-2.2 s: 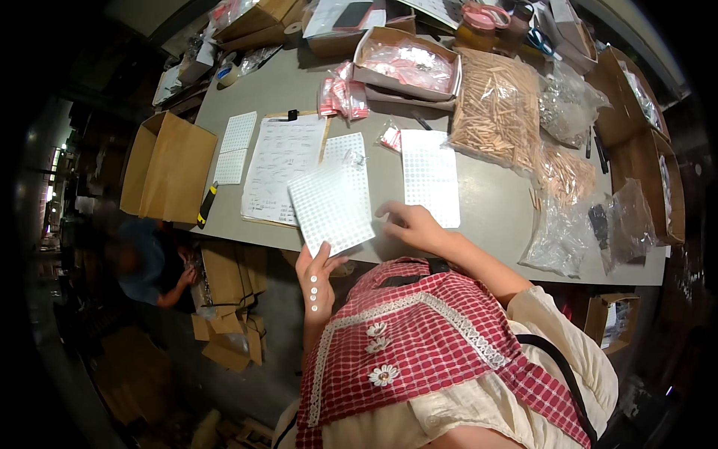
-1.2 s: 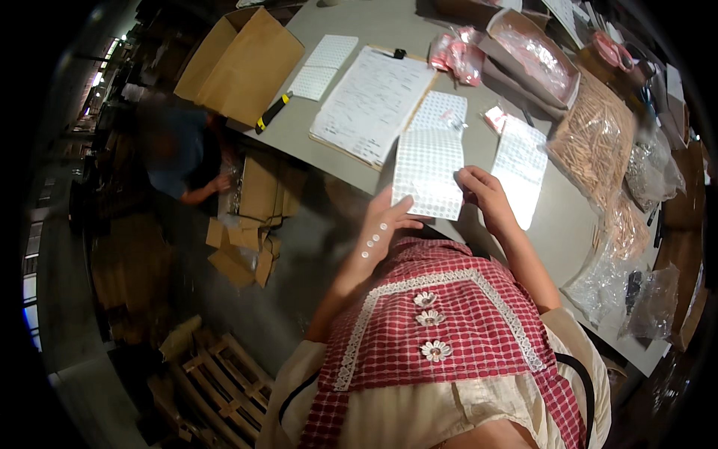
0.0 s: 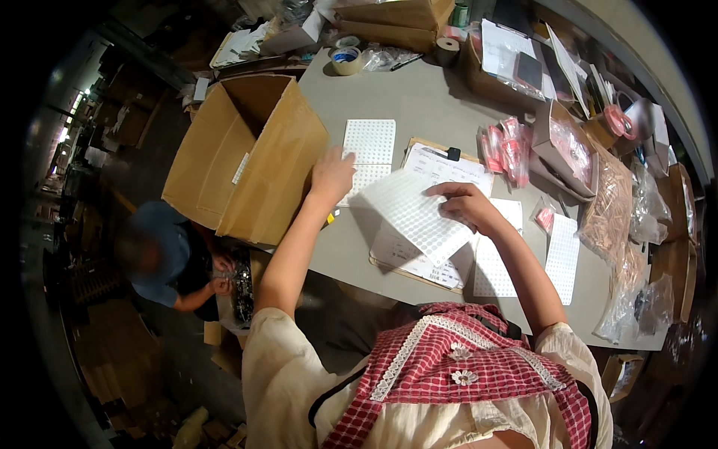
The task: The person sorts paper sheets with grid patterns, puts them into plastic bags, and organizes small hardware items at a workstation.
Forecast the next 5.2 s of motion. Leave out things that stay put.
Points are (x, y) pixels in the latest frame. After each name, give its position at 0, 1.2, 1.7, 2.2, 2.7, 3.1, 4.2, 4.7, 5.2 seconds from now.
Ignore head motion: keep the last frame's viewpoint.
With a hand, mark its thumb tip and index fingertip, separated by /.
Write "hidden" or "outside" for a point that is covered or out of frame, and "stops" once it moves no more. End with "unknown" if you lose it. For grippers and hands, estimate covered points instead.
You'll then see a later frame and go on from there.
white grid sticker sheet: (415, 213) (378, 210) (376, 208) (375, 206) (379, 211) (377, 211) (368, 169) stops
left hand: (350, 170)/(349, 160) (367, 192)/(370, 170) (358, 175)/(359, 170) (361, 167)/(359, 167) (366, 184)/(361, 181) (366, 184)/(362, 181) (360, 174)/(359, 175) (364, 176)/(360, 177) (376, 202)/(368, 173)
right hand: (447, 210)/(430, 197) (379, 165)/(377, 159) (392, 166)/(386, 160) (391, 163)/(387, 158) (384, 172)/(380, 163) (387, 176)/(387, 168) (383, 132)/(384, 129) (386, 128)/(385, 127) (390, 131)/(394, 128)

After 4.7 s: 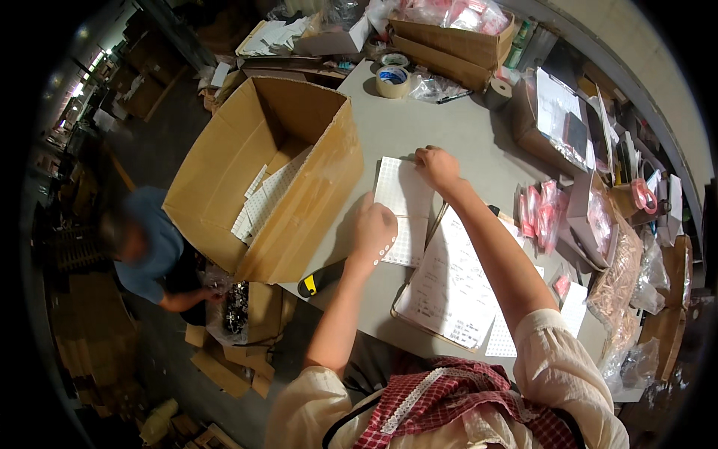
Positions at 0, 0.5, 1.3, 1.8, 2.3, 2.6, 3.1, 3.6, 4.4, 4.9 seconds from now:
white grid sticker sheet: (403, 211) (407, 216) (405, 163) stops
white grid sticker sheet: (505, 330) (505, 330) (505, 330) (505, 330) (505, 330) (505, 330) (505, 330) (505, 330) (519, 311) (514, 306)
left hand: (391, 216)/(386, 216) (401, 248)/(398, 216) (393, 230)/(395, 218) (400, 219)/(395, 192) (413, 297)/(394, 272) (403, 301)/(391, 279) (400, 306)/(391, 284) (405, 300)/(396, 280) (377, 294)/(353, 272) (405, 316)/(396, 282)
right hand: (420, 166)/(419, 164) (425, 170)/(428, 167) (482, 204)/(478, 189) (535, 332)/(533, 321) (518, 369)/(518, 354) (509, 366)/(507, 352) (506, 366)/(505, 351) (510, 357)/(509, 345) (464, 343)/(466, 317) (506, 351)/(519, 329)

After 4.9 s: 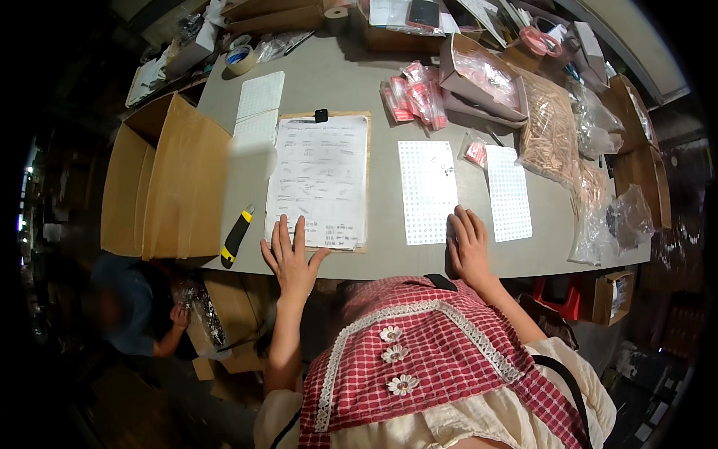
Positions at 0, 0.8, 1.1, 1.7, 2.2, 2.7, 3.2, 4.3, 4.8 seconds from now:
white grid sticker sheet: (429, 192) (397, 178) (409, 183) (412, 180) (418, 177) (361, 158) (289, 163) (289, 169) (289, 169)
white grid sticker sheet: (508, 192) (508, 192) (508, 192) (508, 192) (508, 192) (508, 192) (508, 192) (483, 177) (487, 172)
bunch of small red-topped zip bags: (476, 153) (476, 153) (476, 153) (476, 153) (476, 153) (476, 153) hidden (412, 205) (465, 204)
clear plastic wrapper bag: (473, 149) (473, 149) (473, 149) (473, 149) (473, 149) (473, 149) hidden (412, 200) (467, 201)
left hand: (325, 249)/(299, 220) (323, 235)/(288, 214) (318, 233)/(292, 216) (394, 223)/(378, 174) (413, 192)/(393, 168) (343, 191)/(339, 164) (295, 213)/(282, 194) (405, 205)/(404, 187) (462, 212)/(451, 191)
right hand: (453, 245)/(453, 216) (416, 237)/(417, 209) (425, 238)/(427, 210) (428, 234)/(430, 205) (429, 235)/(432, 203) (426, 183)/(418, 160) (465, 160)/(472, 139) (475, 204)/(504, 180) (470, 211)/(465, 209)

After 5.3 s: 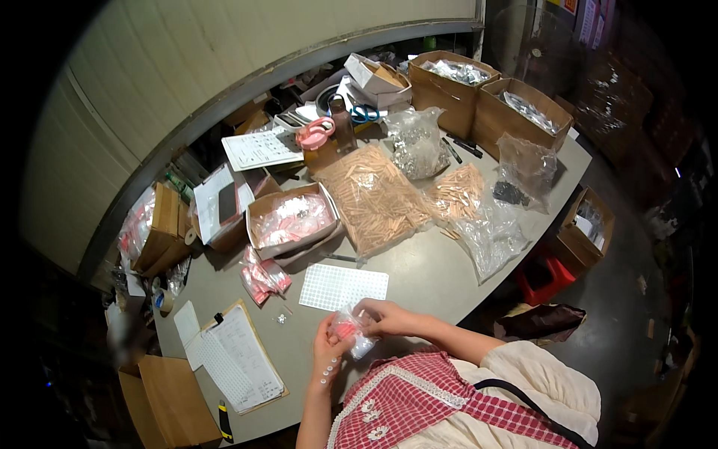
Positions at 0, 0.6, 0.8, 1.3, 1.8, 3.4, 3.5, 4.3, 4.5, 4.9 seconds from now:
bunch of small red-topped zip bags: (351, 333) (333, 351) (329, 345) (326, 349) (330, 344) (318, 349) (319, 348) (314, 353) (336, 354) (338, 352)
clear plastic wrapper bag: (352, 330) (336, 350) (331, 343) (328, 347) (329, 342) (318, 347) (319, 346) (318, 352) (334, 351) (325, 349)
small empty white cardboard box: (376, 75) (376, 75) (376, 69) (327, 44) (207, 263) (213, 300) stops
left hand: (354, 339)/(338, 314) (330, 353)/(317, 345) (328, 349)/(311, 348) (329, 349)/(311, 351) (330, 344)/(314, 339) (318, 354)/(298, 332) (318, 353)/(298, 331) (314, 357)/(297, 341) (317, 350)/(318, 346) (320, 346)/(328, 349)
right hand: (364, 333)/(355, 318) (377, 133)/(372, 127) (377, 86)/(378, 80) (356, 82)/(358, 81) (251, 265)/(255, 253) (322, 337)/(320, 330) (322, 336)/(321, 328) (330, 344)/(335, 343) stops

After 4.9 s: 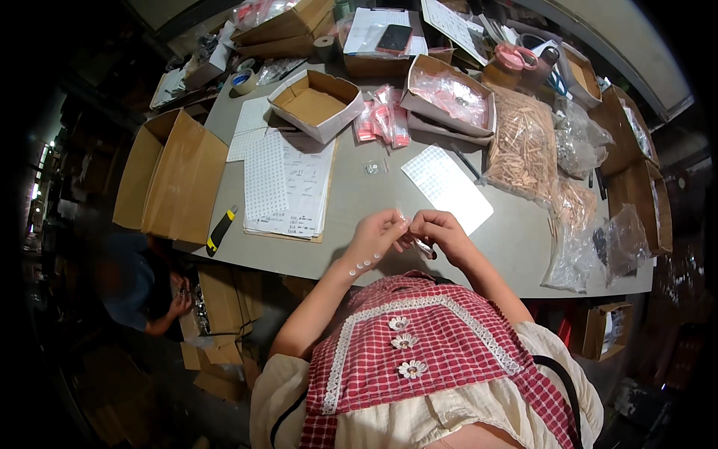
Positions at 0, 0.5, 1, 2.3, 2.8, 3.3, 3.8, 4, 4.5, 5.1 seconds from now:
bunch of small red-topped zip bags: (417, 240) (409, 211) (406, 216) (402, 228) (385, 279) (390, 266) (376, 265) (351, 267) (377, 214) (389, 211)
clear plastic wrapper bag: (407, 228) (405, 211) (406, 214) (340, 269) (332, 407) hidden hidden hidden hidden hidden
left hand: (405, 222)/(408, 231) (392, 217)/(393, 223) (404, 225)/(405, 234) (325, 286)/(320, 284) (341, 415)/(342, 412) (371, 430)/(372, 434) (302, 388)/(297, 370) (341, 306)/(329, 280) (374, 219)/(380, 211) (383, 214)/(380, 211)
right hand: (414, 226)/(417, 236) (432, 216)/(423, 210) (414, 221)/(421, 211) (406, 231)/(398, 230) (387, 278)/(386, 280) (394, 267)/(393, 267) (382, 267)/(382, 270) (361, 271)/(352, 268) (381, 223)/(380, 203) (397, 216)/(393, 206)

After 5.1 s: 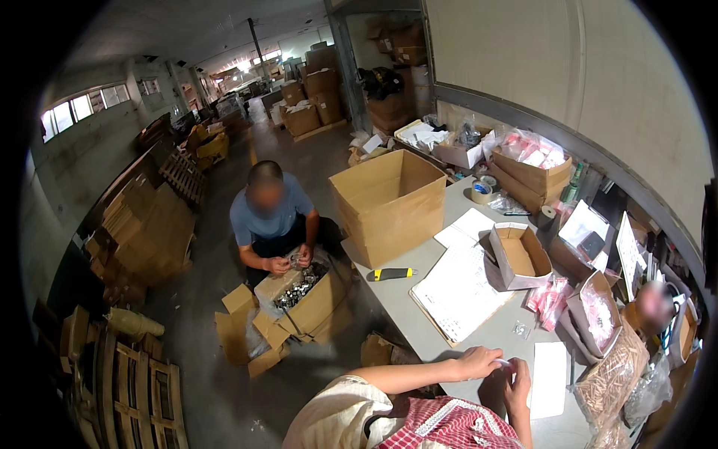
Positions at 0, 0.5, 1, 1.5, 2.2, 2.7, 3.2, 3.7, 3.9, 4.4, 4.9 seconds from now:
bunch of small red-topped zip bags: (504, 365) (496, 368) (503, 378) (513, 376) (514, 355) (514, 338) (545, 331) (509, 343) (513, 342) (507, 346) (502, 350)
left hand: (498, 364)/(497, 360) (489, 374)/(492, 365) (490, 377)/(492, 371) (498, 369)/(500, 367) (509, 326)/(521, 338) (502, 314)/(517, 323) (482, 292)/(507, 299) (503, 300)/(505, 328) (505, 297)/(497, 329) (509, 309)/(524, 311) (507, 330)/(524, 311)
right hand: (506, 372)/(510, 363) (498, 374)/(500, 365) (501, 382)/(505, 374) (516, 373)/(513, 375) (499, 362)/(503, 353) (514, 343)/(517, 337) (541, 334)/(544, 330) (503, 348)/(512, 339) (505, 343)/(516, 333) (496, 327)/(522, 301) (498, 325)/(519, 296)

